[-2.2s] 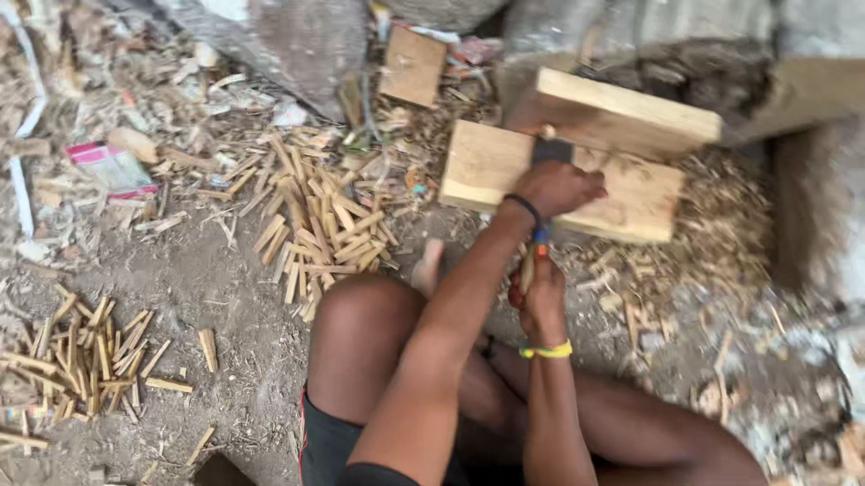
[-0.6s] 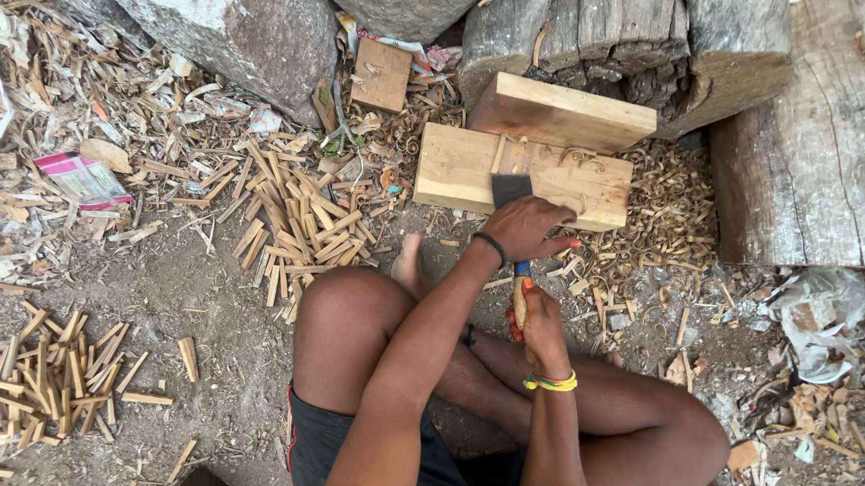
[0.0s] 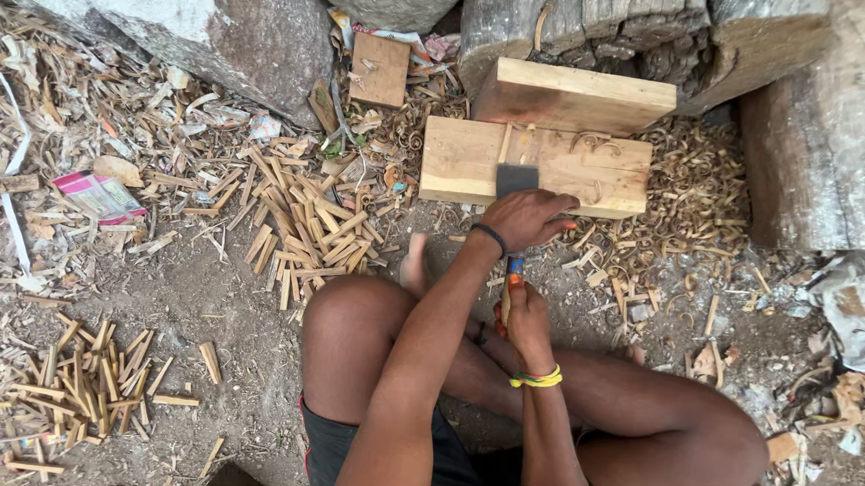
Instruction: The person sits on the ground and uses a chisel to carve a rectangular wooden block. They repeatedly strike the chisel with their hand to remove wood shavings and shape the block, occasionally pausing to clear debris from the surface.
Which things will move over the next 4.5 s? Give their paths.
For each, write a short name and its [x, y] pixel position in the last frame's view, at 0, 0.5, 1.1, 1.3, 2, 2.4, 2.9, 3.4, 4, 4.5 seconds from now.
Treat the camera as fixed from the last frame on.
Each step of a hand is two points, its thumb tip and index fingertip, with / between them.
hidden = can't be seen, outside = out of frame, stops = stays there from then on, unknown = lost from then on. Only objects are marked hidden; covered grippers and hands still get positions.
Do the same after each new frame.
wide-bladed chisel with wooden handle: [515, 248] [515, 224] [518, 212] [558, 198] [557, 233] [558, 246] [553, 248] [543, 251] [527, 250] [523, 249]
left hand: [572, 225]/[574, 204] [573, 205]/[584, 162] [577, 202]/[579, 165] [577, 220]/[580, 184] [501, 173]/[499, 149] [499, 171]/[493, 145] [500, 173]/[496, 154] [522, 180]/[505, 127] [584, 242]/[567, 224] [573, 225]/[563, 220]
right hand: [518, 276]/[502, 297] [518, 250]/[500, 266] [526, 231]/[507, 249] [571, 234]/[543, 248] [561, 265]/[539, 280] [563, 282]/[543, 295] [557, 283]/[539, 293] [548, 283]/[531, 297] [539, 283]/[520, 298] [533, 281]/[517, 301]

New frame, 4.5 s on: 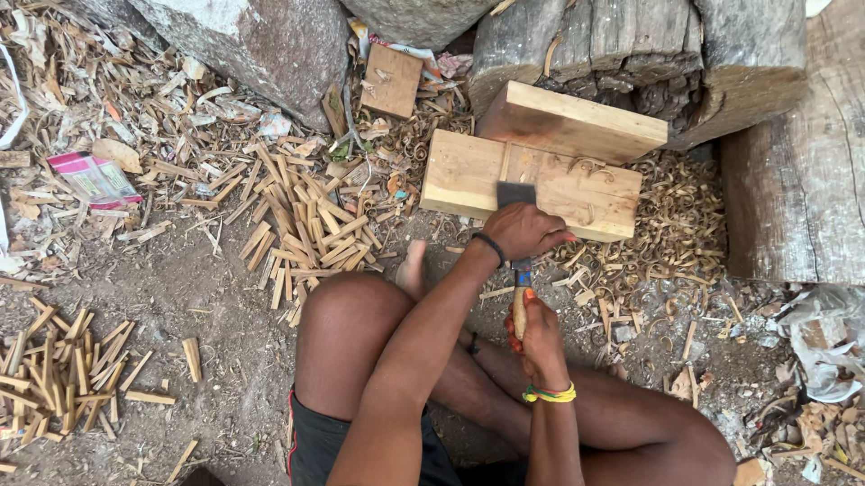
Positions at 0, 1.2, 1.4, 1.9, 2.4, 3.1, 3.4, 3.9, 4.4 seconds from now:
wide-bladed chisel with wooden handle: [522, 261] [521, 226] [517, 224] [566, 241] [536, 263] [528, 261] [520, 252] [521, 220] [556, 231]
left hand: [572, 239]/[561, 234] [576, 204]/[558, 204] [576, 204]/[558, 202] [635, 260]/[604, 255] [587, 266]/[579, 239] [586, 254]/[586, 210] [582, 247]/[585, 198] [577, 219]/[577, 174] [583, 229]/[592, 182]
right hand: [530, 292]/[513, 311] [516, 250]/[498, 272] [517, 255]/[499, 268] [569, 275]/[544, 292] [547, 291]/[531, 310] [535, 286]/[520, 306] [524, 277]/[508, 296] [518, 247]/[504, 264] [554, 260]/[530, 271]

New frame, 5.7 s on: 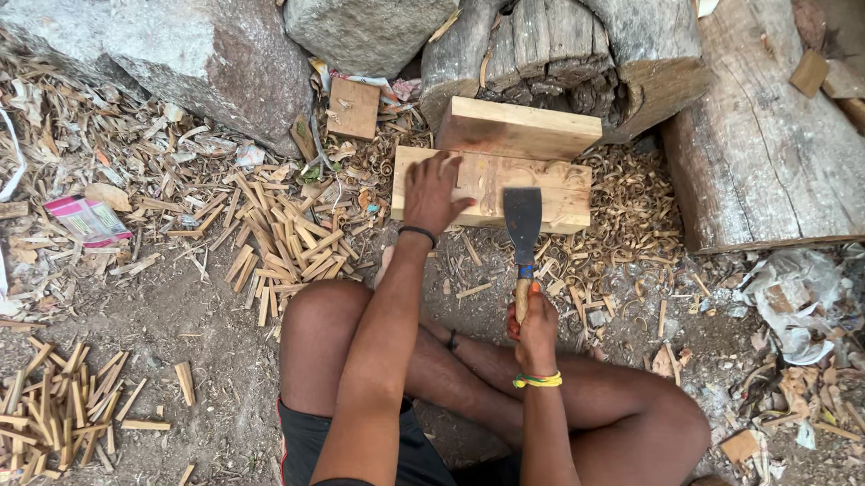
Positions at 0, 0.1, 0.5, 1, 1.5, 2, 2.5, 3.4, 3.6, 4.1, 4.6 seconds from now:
wide-bladed chisel with wooden handle: [524, 259] [521, 257] [501, 257] [495, 260] [479, 260] [477, 217] [496, 230] [483, 241] [481, 232] [477, 220] [543, 253]
left hand: [472, 204]/[454, 159] [492, 201]/[472, 155] [543, 250]/[533, 231] [533, 246]/[529, 222] [508, 227]/[521, 200] [510, 183]/[522, 160] [534, 212]/[534, 206] [526, 227]/[528, 189] [522, 216]/[528, 181] [517, 203]/[521, 166] [475, 202]/[458, 168]
right hand: [535, 287]/[518, 298] [533, 286]/[514, 295] [519, 285]/[497, 298] [512, 287]/[491, 302] [492, 288]/[474, 306] [484, 248]/[467, 263] [510, 252]/[486, 269] [496, 263]/[478, 283] [492, 255]/[475, 276] [485, 241]/[469, 260] [546, 278]/[519, 291]

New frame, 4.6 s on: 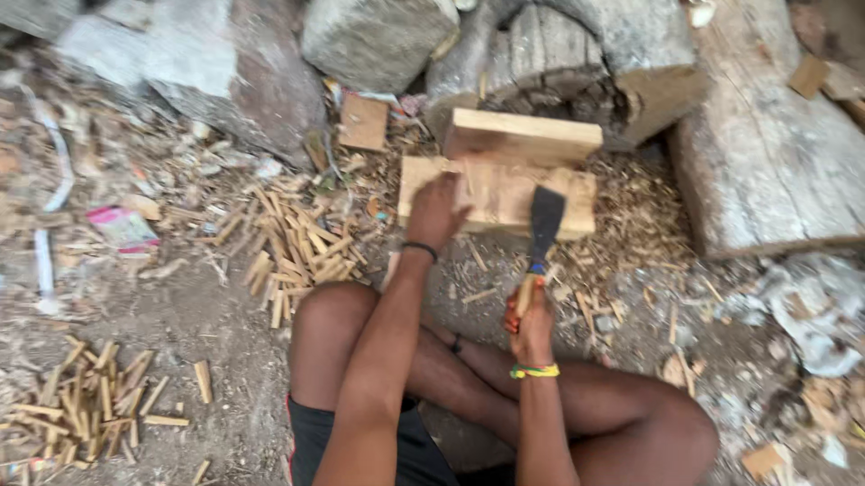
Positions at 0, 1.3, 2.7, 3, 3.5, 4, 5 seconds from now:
wide-bladed chisel with wooden handle: [539, 254] [504, 257] [473, 232] [472, 228] [579, 271] [537, 264] [541, 278]
small wooden peg: [459, 186] [445, 169] hidden hidden hidden [468, 199] [202, 399]
left hand: [472, 207]/[455, 175] [522, 226]/[517, 181] [509, 198]/[514, 184] [497, 191]/[497, 171] [466, 195]/[448, 185] [473, 203]/[471, 193] [215, 387]/[202, 384]
right hand: [543, 278]/[518, 292] [513, 285]/[498, 300] [475, 250]/[461, 273] [488, 245]/[468, 263] [565, 294]/[547, 306] [525, 280]/[515, 296] [534, 288]/[523, 305]

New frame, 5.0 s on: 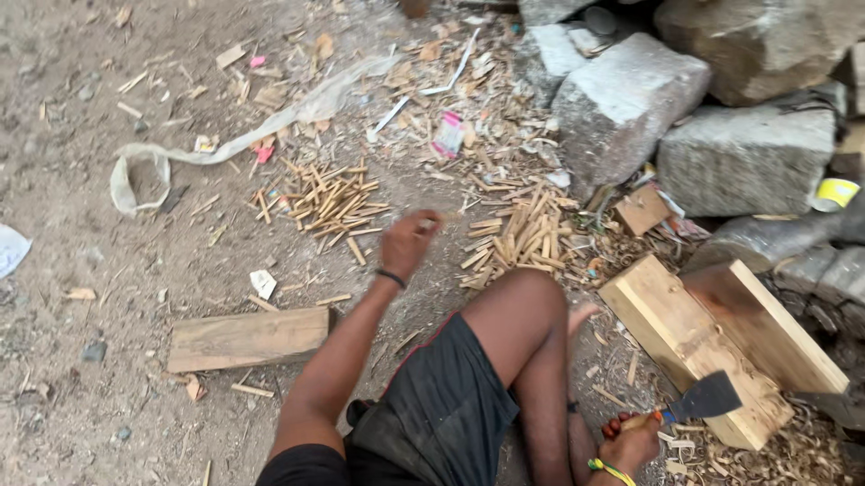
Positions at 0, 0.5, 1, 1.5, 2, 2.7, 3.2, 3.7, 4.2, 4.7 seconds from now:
wide-bladed chisel with wooden handle: [677, 409] [675, 388] [664, 370] [658, 367] [656, 367] [655, 366] [654, 366] [654, 366] [654, 367] [655, 373]
left hand: [438, 226]/[435, 217] [368, 219]/[344, 200] [465, 208]/[468, 199] [482, 188]/[484, 180] [507, 193]/[521, 187] [517, 186]/[528, 177] [506, 202]/[515, 191] [492, 208]/[493, 197] [470, 216]/[472, 196] [502, 208]/[508, 203]
right hand: [662, 410]/[638, 413] [651, 386]/[640, 392] [641, 377]/[624, 381] [634, 374]/[618, 380] [633, 370]/[618, 376] [631, 365]/[617, 371] [628, 366]/[615, 372] [627, 367]/[615, 374] [626, 367]/[614, 374] [625, 374]/[612, 380]

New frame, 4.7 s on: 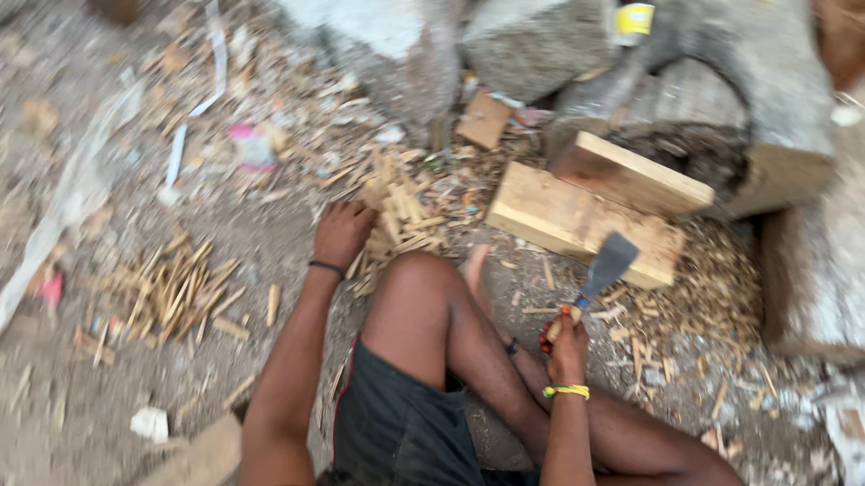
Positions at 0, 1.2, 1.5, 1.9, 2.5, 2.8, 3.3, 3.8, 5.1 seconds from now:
wide-bladed chisel with wooden handle: [588, 292] [583, 285] [579, 291] [581, 297] [579, 299] [569, 293] [561, 292] [556, 286] [558, 255]
left hand: [369, 225]/[373, 216] [561, 196]/[577, 184] [569, 235]/[573, 192] [561, 229]/[573, 192] [621, 290]/[627, 258] [618, 298]/[608, 286] [614, 289]/[597, 283] [606, 273]/[610, 266] [617, 257]/[610, 247]
right hand: [565, 308]/[558, 317] [557, 302]/[550, 309] [555, 310]/[549, 317] [554, 320]/[552, 320] [582, 326]/[559, 327] [579, 318]/[552, 322] [572, 319]/[547, 326] [559, 309]/[536, 319] [558, 273]/[541, 285]

